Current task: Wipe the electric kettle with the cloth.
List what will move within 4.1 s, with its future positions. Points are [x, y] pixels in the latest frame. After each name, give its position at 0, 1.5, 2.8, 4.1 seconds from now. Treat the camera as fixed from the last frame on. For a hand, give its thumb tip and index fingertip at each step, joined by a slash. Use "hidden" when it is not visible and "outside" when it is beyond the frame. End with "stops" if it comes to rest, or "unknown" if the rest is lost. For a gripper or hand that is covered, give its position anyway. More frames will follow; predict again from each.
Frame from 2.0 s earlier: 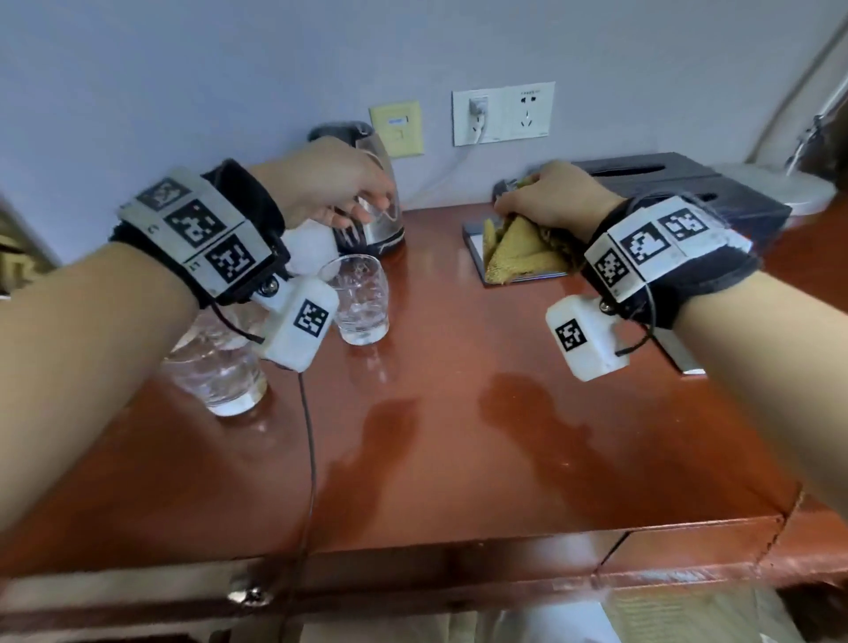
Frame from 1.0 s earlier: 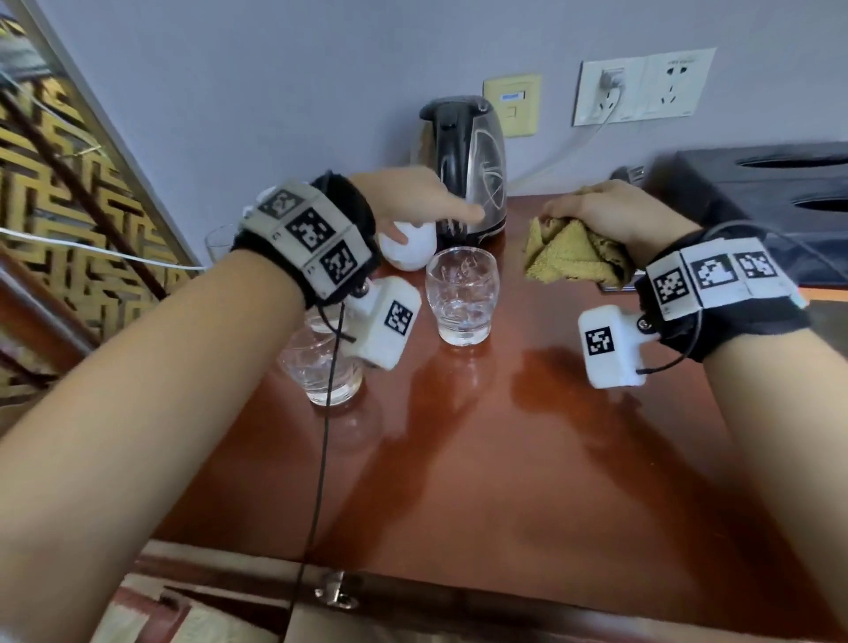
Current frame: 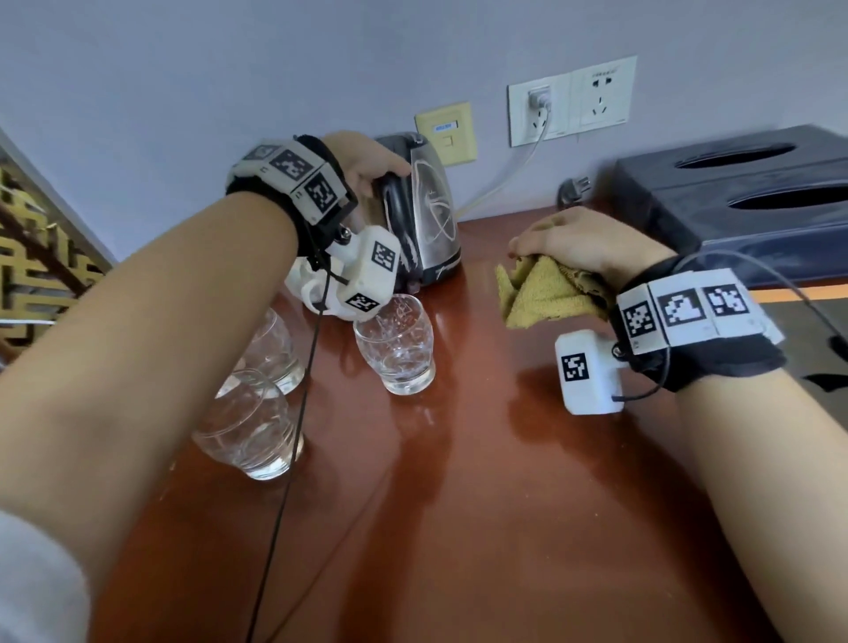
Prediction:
olive-yellow cloth: [549, 290] [617, 248] [476, 201] [508, 208]
steel electric kettle with black handle: [413, 212] [456, 258] [456, 265] [456, 265]
left hand: [408, 174]/[406, 194] [462, 231]/[443, 230] [432, 217]/[412, 235] [427, 229]/[418, 258]
right hand: [503, 246]/[505, 255] [631, 200]/[591, 224] [462, 175]/[448, 155] [482, 178]/[452, 154]

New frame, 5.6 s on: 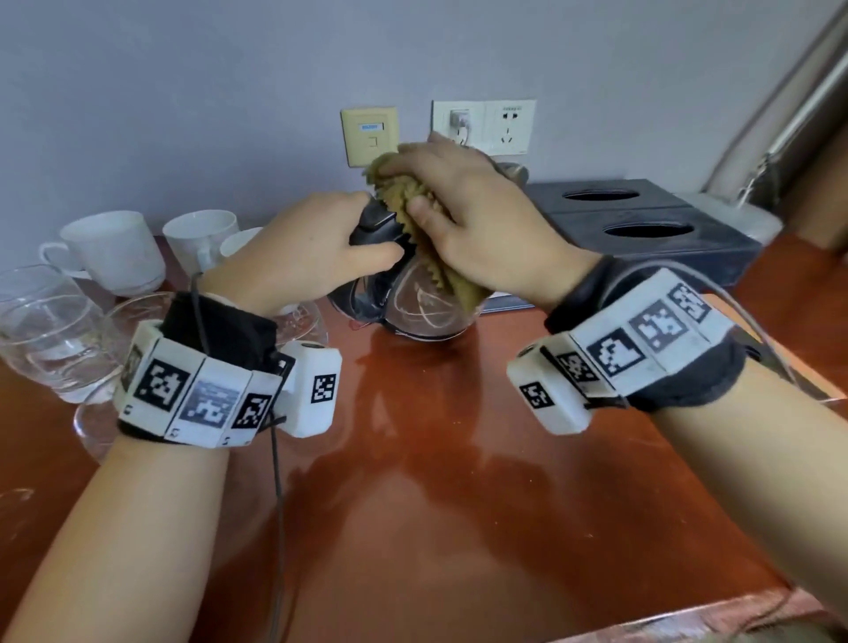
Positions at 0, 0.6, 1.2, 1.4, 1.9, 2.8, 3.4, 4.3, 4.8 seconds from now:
olive-yellow cloth: [421, 219] [447, 256] [429, 231] [423, 261] [441, 224] [478, 236] [439, 223] [426, 220] [437, 203]
steel electric kettle with black handle: [413, 262] [408, 243] [409, 253] [406, 255] [411, 259] [413, 256] [411, 256] [403, 253] [406, 243]
left hand: [409, 251]/[374, 247] [385, 232]/[371, 247] [390, 198]/[379, 256] [393, 189]/[387, 252] [392, 200]/[397, 242] [394, 201]/[399, 239] [398, 210]/[403, 250] [412, 205]/[400, 241] [364, 170]/[376, 202]
right hand: [414, 195]/[380, 165] [469, 224]/[484, 175] [428, 225]/[448, 155] [425, 281]/[423, 200] [441, 198]/[442, 141] [467, 210]/[487, 194] [445, 214]/[461, 182] [413, 227]/[431, 179] [449, 203]/[460, 136]

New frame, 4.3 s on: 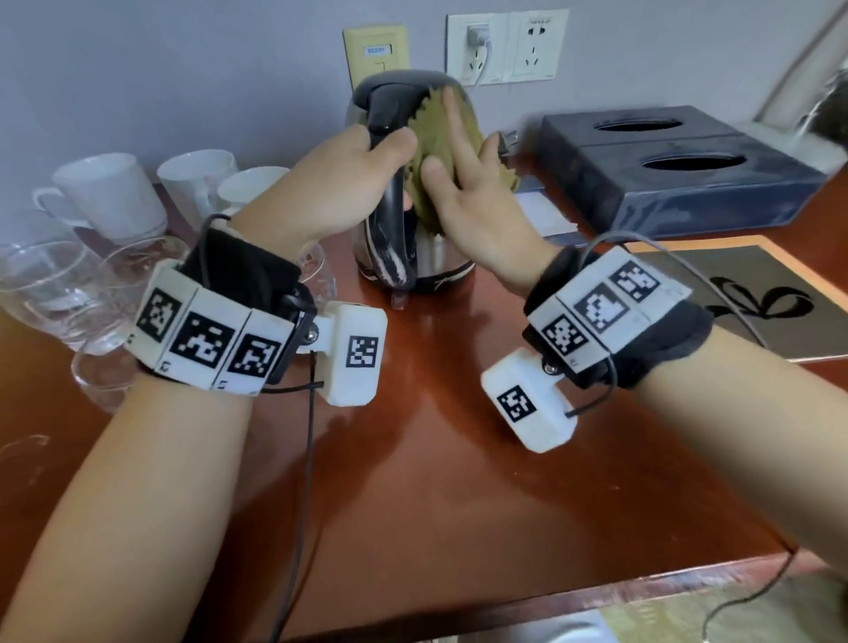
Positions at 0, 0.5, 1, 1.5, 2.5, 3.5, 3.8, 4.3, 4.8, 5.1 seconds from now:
olive-yellow cloth: [440, 148] [453, 127] [423, 136] [437, 140] [552, 42] [541, 105] [593, 101] [565, 143] [545, 50] [538, 35]
steel electric kettle with black handle: [413, 186] [416, 173] [370, 108] [370, 93] [434, 68] [448, 69] [503, 131] [457, 130] [410, 88] [407, 80]
left hand: [423, 123]/[411, 173] [367, 84]/[382, 123] outside/[319, 45] outside/[313, 28] outside/[326, 56] outside/[312, 58] [335, 12]/[368, 93] [316, 33]/[363, 87] [258, 28]/[287, 80] [249, 23]/[293, 74]
right hand: [424, 156]/[446, 99] [466, 124]/[480, 40] [427, 181]/[388, 97] [437, 193]/[392, 128] [546, 19]/outside [550, 104]/[549, 22] [595, 40]/[567, 40] [563, 131]/[577, 86] [558, 62]/[556, 6] [550, 32]/[538, 20]

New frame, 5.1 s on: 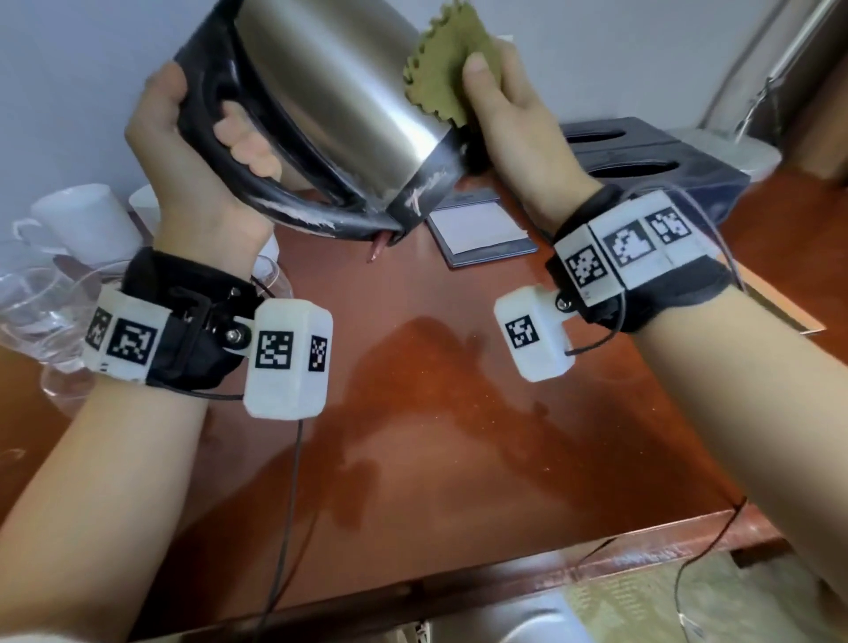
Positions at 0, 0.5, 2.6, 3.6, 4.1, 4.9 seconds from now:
olive-yellow cloth: [448, 69] [394, 128] [439, 96] [358, 180] [456, 223] [390, 181]
steel electric kettle with black handle: [334, 113] [277, 85] [277, 97] [304, 113] [378, 192] [394, 231]
left hand: [188, 72]/[226, 114] [132, 62]/[168, 106] [121, 61]/[155, 97] [192, 76]/[223, 118] [377, 115]/[385, 156] [341, 145]/[377, 108]
right hand: [454, 67]/[451, 56] [357, 192]/[358, 166] [425, 76]/[431, 56] [328, 240]/[311, 169] [438, 189]/[434, 169] [362, 175]/[370, 129]

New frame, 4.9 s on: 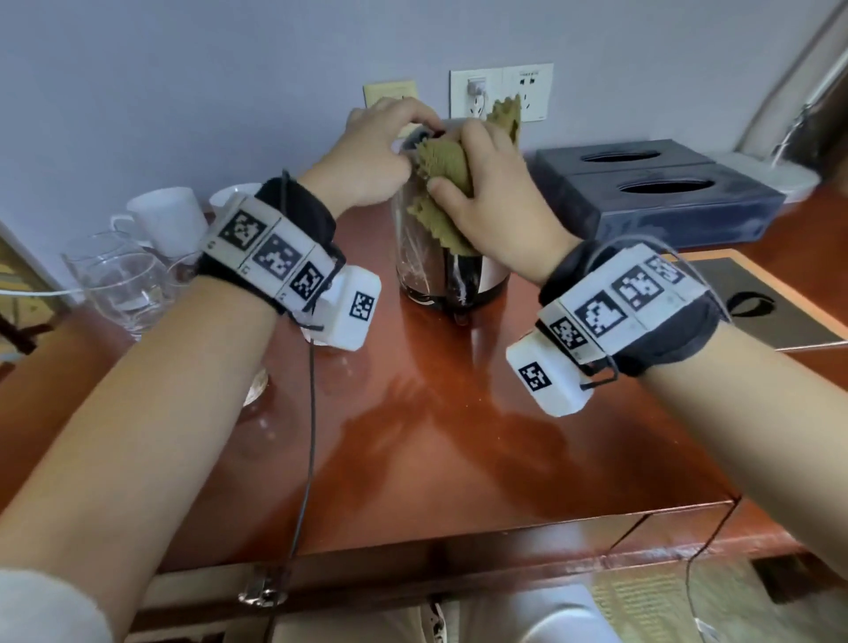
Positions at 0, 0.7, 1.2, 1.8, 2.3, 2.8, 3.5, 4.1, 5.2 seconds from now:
olive-yellow cloth: [450, 186] [592, 171] [598, 191] [580, 161] [606, 254] [523, 141] [442, 131] [531, 165] [551, 147]
steel electric kettle with black handle: [448, 232] [500, 218] [500, 222] [508, 227] [516, 232] [452, 196] [405, 193] [434, 194] [442, 193]
left hand: [408, 155]/[441, 124] [541, 144]/[538, 111] [547, 153]/[545, 113] [552, 168]/[544, 110] [577, 193]/[595, 154] [472, 127]/[482, 82] [391, 132]/[391, 85] [440, 122]/[443, 73] [459, 116]/[453, 77]
right hand: [428, 179]/[437, 141] [582, 153]/[595, 126] [584, 159]/[595, 159] [560, 122]/[569, 114] [583, 233]/[579, 240] [499, 132]/[523, 89] [438, 121]/[441, 81] [517, 132]/[519, 112] [554, 144]/[579, 116]

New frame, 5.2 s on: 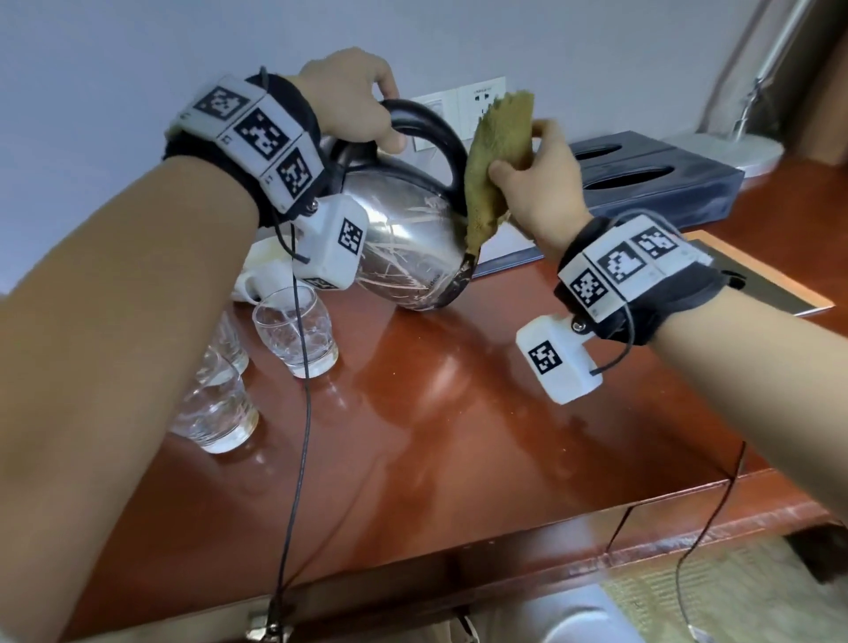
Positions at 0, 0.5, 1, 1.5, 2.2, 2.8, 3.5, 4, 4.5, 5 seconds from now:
olive-yellow cloth: [496, 162] [428, 176] [426, 177] [437, 177] [458, 230] [476, 260] [339, 186] [473, 247] [488, 253] [471, 235]
left hand: [403, 147]/[393, 111] [406, 136]/[394, 125] [407, 122]/[395, 115] [408, 120]/[398, 112] [415, 116]/[402, 109] [406, 117]/[387, 114] [406, 129]/[376, 135] [413, 131]/[383, 137] [416, 145]/[391, 132] [403, 144]/[384, 129]
right hand: [496, 160]/[518, 130] [422, 157]/[429, 143] [422, 194]/[413, 152] [440, 187]/[423, 153] [450, 185]/[430, 163] [479, 222]/[472, 224] [359, 222]/[308, 207] [459, 213]/[428, 173] [473, 211]/[445, 199] [468, 202]/[432, 183]

